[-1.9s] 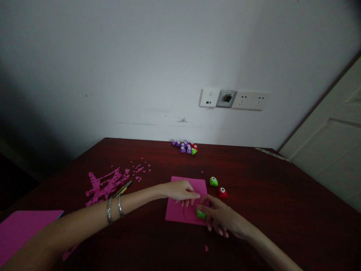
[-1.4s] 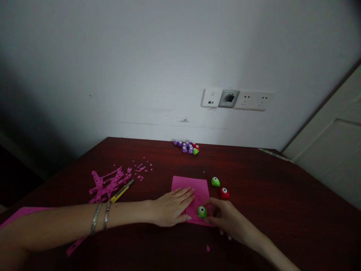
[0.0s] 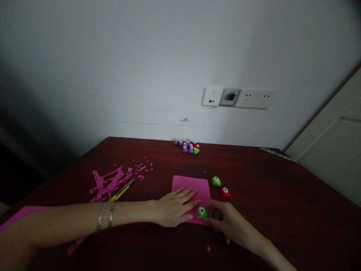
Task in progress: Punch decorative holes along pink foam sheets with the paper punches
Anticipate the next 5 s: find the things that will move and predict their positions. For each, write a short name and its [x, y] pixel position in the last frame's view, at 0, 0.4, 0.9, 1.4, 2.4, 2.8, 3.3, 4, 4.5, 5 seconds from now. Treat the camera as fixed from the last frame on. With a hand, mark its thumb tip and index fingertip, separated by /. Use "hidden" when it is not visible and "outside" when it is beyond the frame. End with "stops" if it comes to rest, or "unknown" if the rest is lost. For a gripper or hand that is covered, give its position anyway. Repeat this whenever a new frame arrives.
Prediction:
left hand: [193, 218]/[201, 201] [194, 216]/[200, 199] [194, 218]/[200, 197] [195, 220]/[204, 201] [198, 219]/[204, 200] [206, 199]/[197, 207] [210, 215]/[196, 220] [209, 214]/[195, 211] [196, 207]/[197, 200] [196, 208]/[198, 199]
right hand: [206, 219]/[206, 219] [207, 222]/[203, 217] [207, 220]/[205, 218] [209, 221]/[204, 217] [207, 220]/[204, 212] [200, 206]/[202, 206] [200, 206]/[200, 210] [198, 207]/[198, 206] [202, 213]/[204, 208] [207, 220]/[207, 220]

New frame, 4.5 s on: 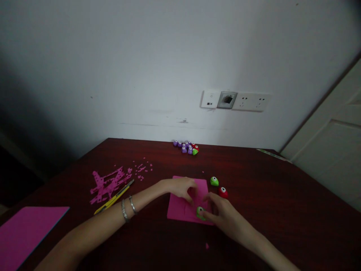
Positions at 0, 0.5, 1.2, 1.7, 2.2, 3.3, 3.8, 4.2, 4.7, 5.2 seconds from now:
green paper punch: [201, 213] [204, 215] [239, 204] [238, 206] stops
purple paper punch: [184, 150] [184, 150] [184, 150] [184, 150] [184, 150] [184, 148] [186, 143] [194, 176] [199, 192] [204, 201]
left hand: [194, 206]/[196, 199] [195, 208]/[197, 199] [195, 208]/[196, 199] [195, 208]/[196, 199] [195, 206]/[196, 198] [186, 152]/[184, 150] [188, 146]/[187, 143] [193, 181]/[195, 175] [199, 199]/[202, 193] [200, 203]/[203, 195]
right hand: [201, 212]/[203, 207] [205, 219]/[206, 218] [240, 206]/[239, 202] [240, 210]/[236, 199] [238, 195]/[233, 190] [249, 192]/[244, 189] [246, 192]/[242, 189] [242, 192]/[238, 189] [214, 206]/[212, 198] [205, 208]/[202, 201]

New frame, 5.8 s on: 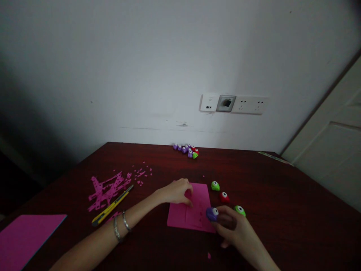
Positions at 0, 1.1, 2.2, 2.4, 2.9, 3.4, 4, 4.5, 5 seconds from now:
purple paper punch: [212, 215] [211, 217] [212, 212] [211, 213] [206, 218] stops
small pink punched sheet: [194, 212] [193, 197] [198, 199] [198, 201] [198, 204] [197, 206] stops
left hand: [193, 206]/[193, 196] [189, 189]/[187, 187] [193, 193]/[190, 191] [195, 193]/[191, 192] [196, 197]/[192, 194] [195, 198]/[192, 197] [195, 213]/[201, 196] [193, 217]/[201, 203] [194, 209]/[201, 202]
right hand: [211, 224]/[211, 216] [211, 224]/[211, 219] [213, 218]/[214, 218] [213, 219]/[214, 219] [209, 222]/[211, 226] [206, 226]/[207, 223] [208, 226]/[202, 216] stops

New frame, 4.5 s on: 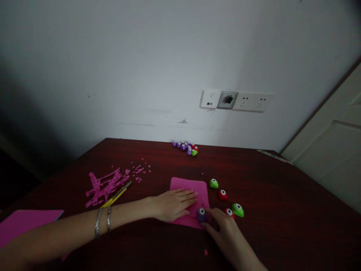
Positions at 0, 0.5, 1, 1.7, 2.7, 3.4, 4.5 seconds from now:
left hand: [191, 214]/[199, 200] [192, 206]/[199, 199] [191, 209]/[198, 202] [195, 212]/[201, 198] [199, 195]/[193, 204] [208, 214]/[197, 221] [195, 207]/[197, 202]
right hand: [205, 221]/[200, 214] [206, 225]/[200, 211] [207, 223]/[201, 213] [206, 222]/[201, 214] [202, 210]/[210, 219] [198, 211]/[209, 223] [201, 214]/[208, 216]

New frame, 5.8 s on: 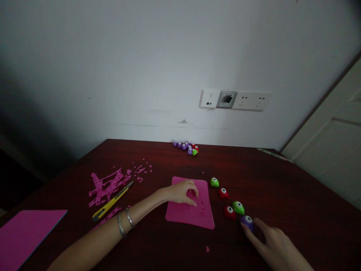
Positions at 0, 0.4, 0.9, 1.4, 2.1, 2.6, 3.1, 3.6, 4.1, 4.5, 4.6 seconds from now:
purple paper punch: [175, 143] [175, 143] [175, 143] [175, 143] [174, 144] [183, 144] [196, 168] [197, 176] [204, 175] [206, 179] [207, 179]
left hand: [199, 208]/[198, 200] [198, 208]/[198, 200] [196, 188]/[197, 185] [174, 144]/[171, 141] [176, 145]/[174, 144] [180, 147]/[179, 143] [190, 172]/[191, 165] [195, 180]/[197, 173] [188, 200]/[201, 175] [188, 204]/[203, 178] [189, 205]/[204, 179]
right hand: [246, 225]/[247, 228] [242, 225]/[246, 232] [262, 223]/[268, 238] [270, 221]/[273, 237] [269, 220]/[274, 236] [268, 217]/[270, 230] [244, 216]/[241, 226] [200, 189]/[195, 175] [201, 182]/[201, 173] [204, 183]/[204, 178] [204, 184]/[204, 179]

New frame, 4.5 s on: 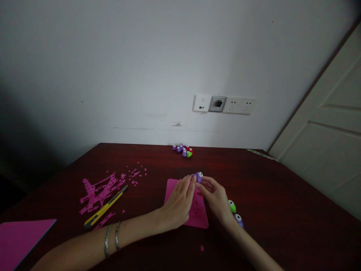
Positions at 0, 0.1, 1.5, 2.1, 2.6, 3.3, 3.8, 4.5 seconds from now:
purple paper punch: [199, 178] [200, 178] [206, 208] [205, 203] [205, 203] [198, 210] [195, 214] [195, 214]
small pink punched sheet: [195, 207] [195, 207] [190, 197] [192, 187] [193, 190] [192, 197] [191, 201] [191, 203]
left hand: [184, 205]/[197, 179] [184, 206]/[198, 180] [188, 193]/[185, 193] [189, 187]/[186, 186] [191, 190]/[188, 189] [192, 197]/[185, 196] [191, 202]/[180, 196] [189, 208]/[194, 191]
right hand: [198, 183]/[198, 178] [198, 184]/[198, 180] [208, 214]/[205, 209] [206, 209]/[206, 204] [205, 208]/[206, 206] [199, 215]/[200, 214] [197, 220]/[199, 219] [200, 222]/[195, 212]

